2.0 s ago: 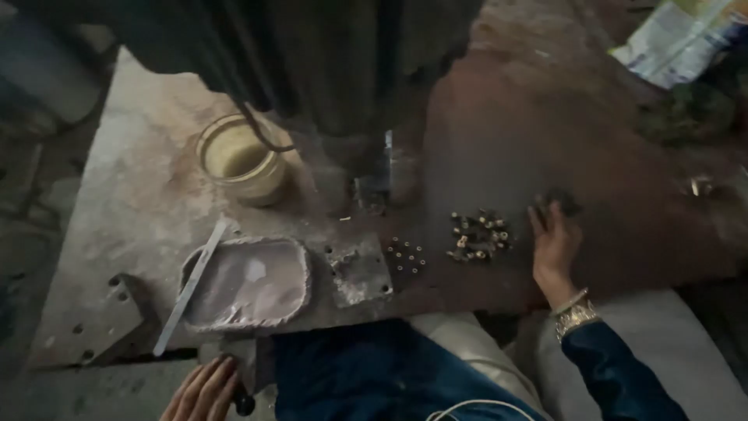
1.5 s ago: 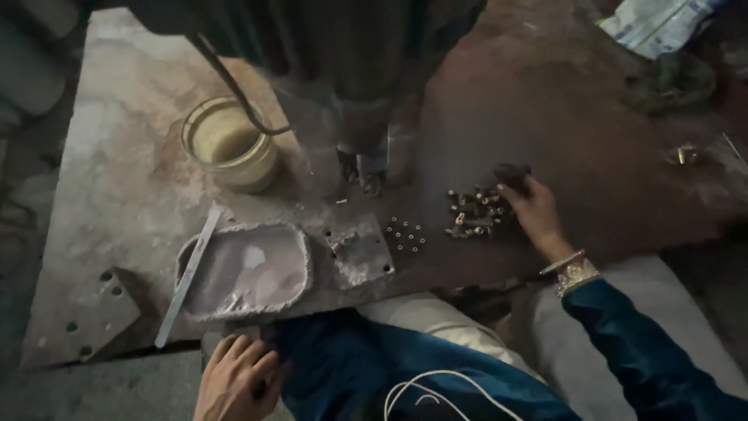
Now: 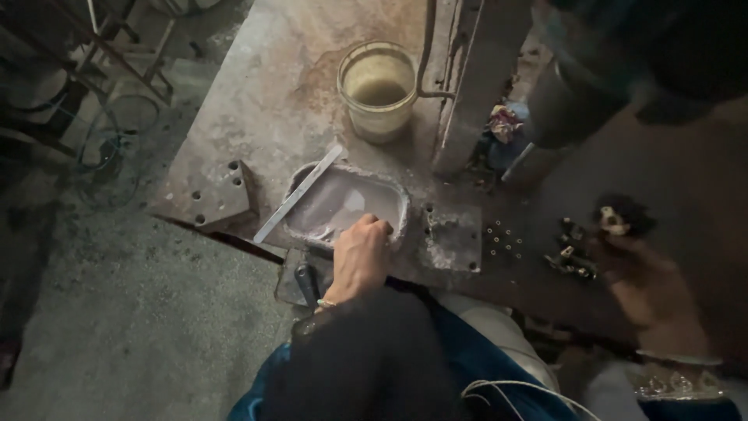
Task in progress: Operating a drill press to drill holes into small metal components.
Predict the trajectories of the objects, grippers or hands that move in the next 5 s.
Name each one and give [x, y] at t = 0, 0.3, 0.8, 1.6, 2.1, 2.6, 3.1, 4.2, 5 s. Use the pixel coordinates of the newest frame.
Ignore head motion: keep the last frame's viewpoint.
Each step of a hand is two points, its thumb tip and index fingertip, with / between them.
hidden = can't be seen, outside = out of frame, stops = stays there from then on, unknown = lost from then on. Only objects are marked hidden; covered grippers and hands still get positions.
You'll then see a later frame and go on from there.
black holding jig: [622, 219] [525, 238] [461, 241] [509, 198] [516, 180] [498, 180] [524, 175] [530, 198] [528, 202]
small brass valve body: [610, 219] [522, 235] [445, 241] [502, 185] [498, 174] [479, 176] [508, 183] [517, 189] [515, 190]
left hand: [387, 244]/[388, 235] [381, 238]/[385, 233] [389, 237]/[392, 227] [494, 213]/[494, 171] [533, 294]/[555, 266] [567, 256]/[571, 231] [506, 271]/[519, 245] [392, 249]/[398, 242] [453, 287]/[449, 274]
right hand: [644, 235]/[623, 226] [546, 238]/[524, 234] [453, 261]/[443, 238] [497, 204]/[491, 193] [502, 189]/[490, 184] [495, 197]/[502, 178] [517, 195]/[498, 184] [518, 201]/[507, 191] [516, 203]/[508, 193]

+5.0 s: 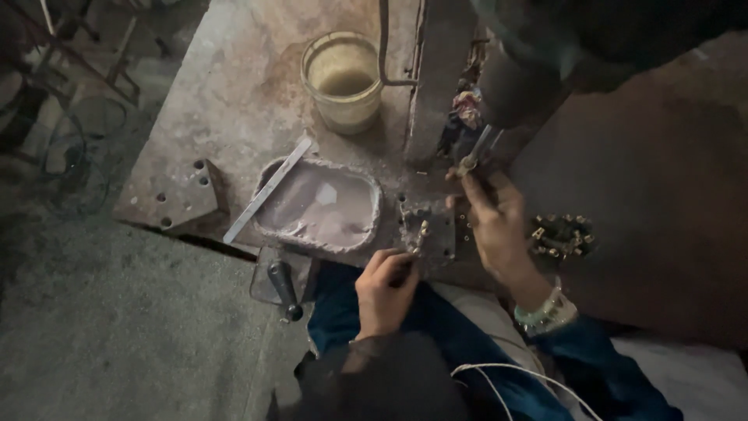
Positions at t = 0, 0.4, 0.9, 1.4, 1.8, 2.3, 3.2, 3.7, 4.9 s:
black holding jig: [479, 175] [478, 175] [473, 175] [475, 172] [477, 172] [478, 178] [458, 226] [473, 175] [475, 151]
small brass valve body: [423, 232] [423, 232] [423, 232] [423, 232] [423, 232] [423, 232] [423, 232] [464, 163] [458, 158]
small paste-coated applicator: [413, 216] [413, 216] [424, 211] [414, 234] [412, 237] [437, 172] hidden hidden hidden
left hand: [417, 265]/[413, 253] [415, 253]/[409, 239] [421, 231]/[422, 209] [412, 243]/[403, 219] [409, 247]/[399, 223] [431, 189]/[409, 141] [372, 165]/[371, 136] [453, 179]/[451, 153] [475, 242]/[463, 219]
right hand: [468, 177]/[461, 169] [463, 179]/[456, 168] [463, 185]/[454, 170] [461, 181]/[450, 170] [464, 178]/[453, 172] [468, 183]/[454, 173] [454, 245]/[442, 232] [464, 182]/[457, 175] [466, 169]/[450, 159]

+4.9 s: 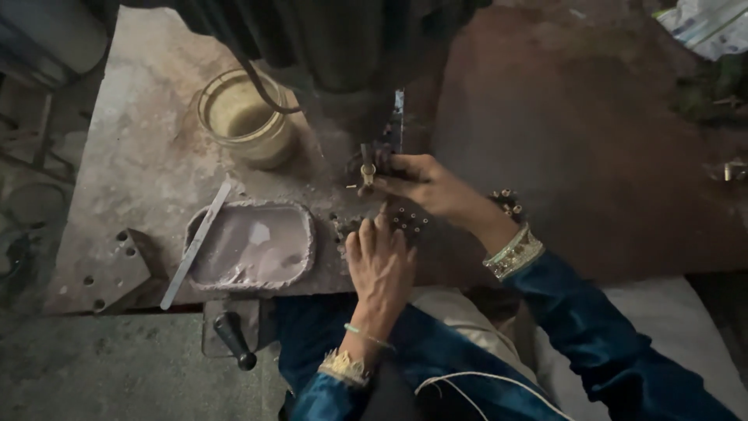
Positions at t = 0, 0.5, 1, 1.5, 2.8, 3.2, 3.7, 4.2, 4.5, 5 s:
black holding jig: [380, 166] [394, 182] [390, 192] [394, 185] [391, 187] [388, 186] [391, 187] [394, 191] [398, 221] [386, 234]
small brass valve body: [367, 175] [376, 179] [372, 188] [376, 180] [372, 182] [371, 180] [373, 181] [379, 205] [382, 215] hidden
small brass valve body: hidden [373, 246] [373, 246] [373, 246] [373, 246] [373, 246] [373, 246] [373, 246] [373, 246] [373, 216]
small paste-coated applicator: hidden [349, 236] [349, 236] [349, 236] [344, 252] [346, 258] [348, 259] [324, 195] hidden hidden
left hand: [412, 250]/[395, 230] [302, 272]/[304, 260] [299, 271]/[301, 261] [352, 286]/[346, 273] [342, 261]/[333, 237] [342, 267]/[333, 244] [341, 266]/[333, 244] [309, 206]/[271, 168] [344, 238]/[350, 214] [292, 206]/[288, 189]
right hand: [374, 185]/[359, 178] [380, 197]/[370, 187] [383, 205]/[371, 198] [382, 191]/[375, 186] [380, 198]/[368, 193] [378, 192]/[369, 192] [378, 192]/[366, 186] [383, 208]/[372, 194] [399, 226]/[394, 218] [407, 254]/[384, 245]

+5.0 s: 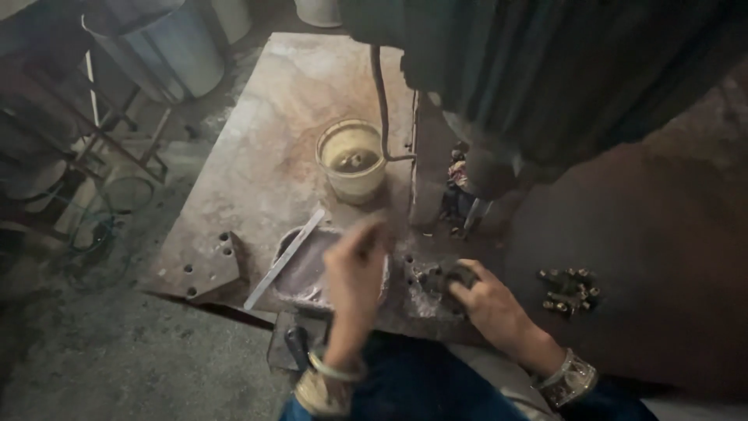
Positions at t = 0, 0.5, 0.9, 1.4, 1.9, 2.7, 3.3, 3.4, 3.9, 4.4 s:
black holding jig: [453, 277] [473, 232] [462, 216] [467, 217] [468, 213] [480, 230] [484, 232] [478, 234] [479, 230] [479, 227]
small brass valve body: [450, 257] [460, 224] [446, 213] [446, 218] [449, 218] [467, 222] [473, 226] [468, 226] [467, 221] [467, 219]
left hand: [389, 234]/[388, 218] [461, 236]/[447, 216] [506, 330]/[515, 327] [546, 294]/[545, 277] [427, 290]/[439, 273] [370, 295]/[377, 282] [368, 290]/[368, 278] [376, 298]/[379, 289] [421, 303]/[416, 291] [413, 279]/[411, 258]
right hand: [471, 300]/[450, 287] [466, 242]/[458, 231] [451, 228]/[444, 222] [457, 230]/[449, 217] [470, 225]/[464, 210] [471, 237]/[461, 224] [477, 240]/[469, 231] [468, 249]/[457, 229] [470, 233]/[465, 223] [472, 227]/[462, 221]

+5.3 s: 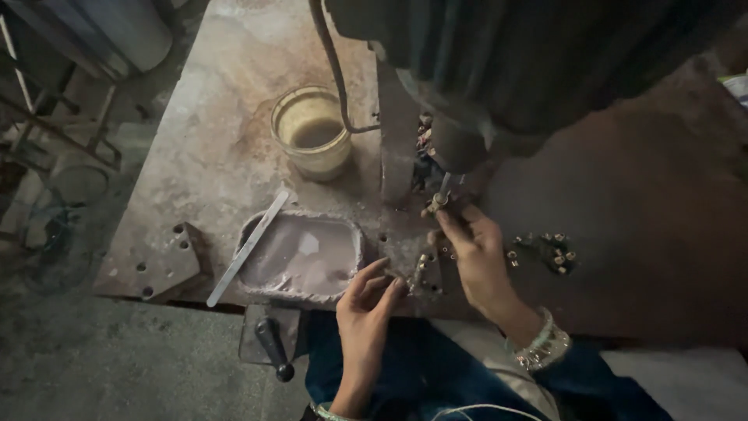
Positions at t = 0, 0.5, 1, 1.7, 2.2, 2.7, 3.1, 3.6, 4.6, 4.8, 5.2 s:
black holding jig: [451, 210] [452, 220] [452, 257] [450, 230] [444, 201] [454, 193] [453, 190] [467, 205] [458, 215] stops
small brass valve body: [438, 202] [438, 210] [433, 250] hidden hidden hidden hidden hidden hidden hidden hidden
small brass valve body: [421, 265] [421, 265] [427, 249] [435, 224] [431, 203] [439, 199] [436, 199] [452, 198] [447, 207] stops
small brass valve body: hidden hidden hidden hidden hidden [438, 261] [423, 269] stops
small paste-coated applicator: [397, 278] [403, 226] hidden hidden [417, 244] [417, 244] [417, 244] [417, 244] [417, 244] [417, 244] [410, 251]
left hand: [399, 284]/[389, 260] [399, 241]/[378, 197] [415, 267]/[413, 246] [435, 241]/[425, 218] [484, 310]/[495, 288] [432, 287]/[443, 264] [478, 258]/[475, 239] [414, 312]/[419, 296] [399, 308]/[395, 297] [408, 311]/[404, 301] [408, 272]/[401, 266]
right hand: [443, 213]/[432, 209] [444, 220]/[434, 215] [464, 279]/[447, 246] [444, 244]/[437, 224] [438, 216]/[428, 210] [451, 210]/[434, 200] [448, 208]/[435, 201] [451, 215]/[439, 209] stops

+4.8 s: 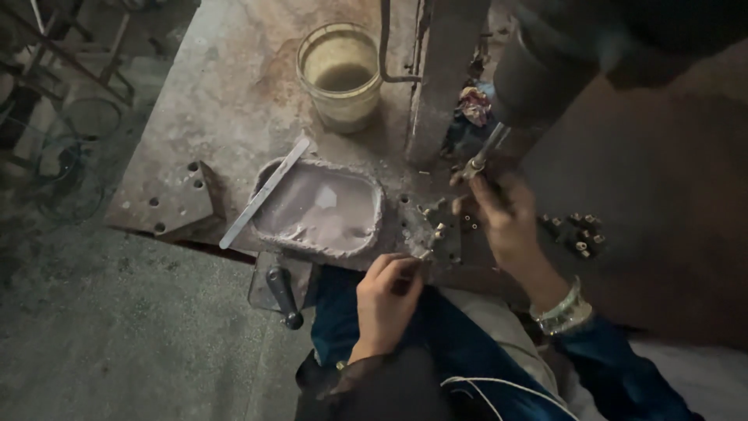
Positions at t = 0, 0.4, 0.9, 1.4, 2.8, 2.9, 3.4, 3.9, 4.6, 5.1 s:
black holding jig: [486, 178] [487, 173] [485, 178] [484, 175] [467, 241] [446, 225] [478, 182] [476, 161] [487, 144] [496, 151]
small brass valve body: [473, 167] [474, 163] [471, 168] [469, 166] [437, 239] [398, 145] hidden hidden hidden hidden
small brass valve body: [437, 235] [437, 235] [437, 235] [437, 235] hidden hidden [465, 171] [456, 162] [468, 153] [473, 156]
small paste-coated applicator: [431, 212] [427, 212] [417, 215] [418, 231] hidden hidden hidden hidden hidden [448, 202]
left hand: [419, 273]/[416, 262] [424, 232]/[418, 225] [420, 227]/[419, 213] [416, 230]/[408, 209] [423, 231]/[423, 221] [381, 165]/[382, 146] [462, 190]/[459, 165] [511, 273]/[518, 261] [456, 238]/[466, 205] [524, 295]/[519, 256]
right hand: [479, 177]/[470, 170] [477, 176]/[467, 166] [476, 178]/[463, 168] [468, 180]/[457, 175] [457, 268]/[448, 249] [461, 247]/[454, 233] [466, 197]/[459, 185] [468, 176]/[459, 170] [483, 165]/[465, 156] [478, 174]/[464, 164]

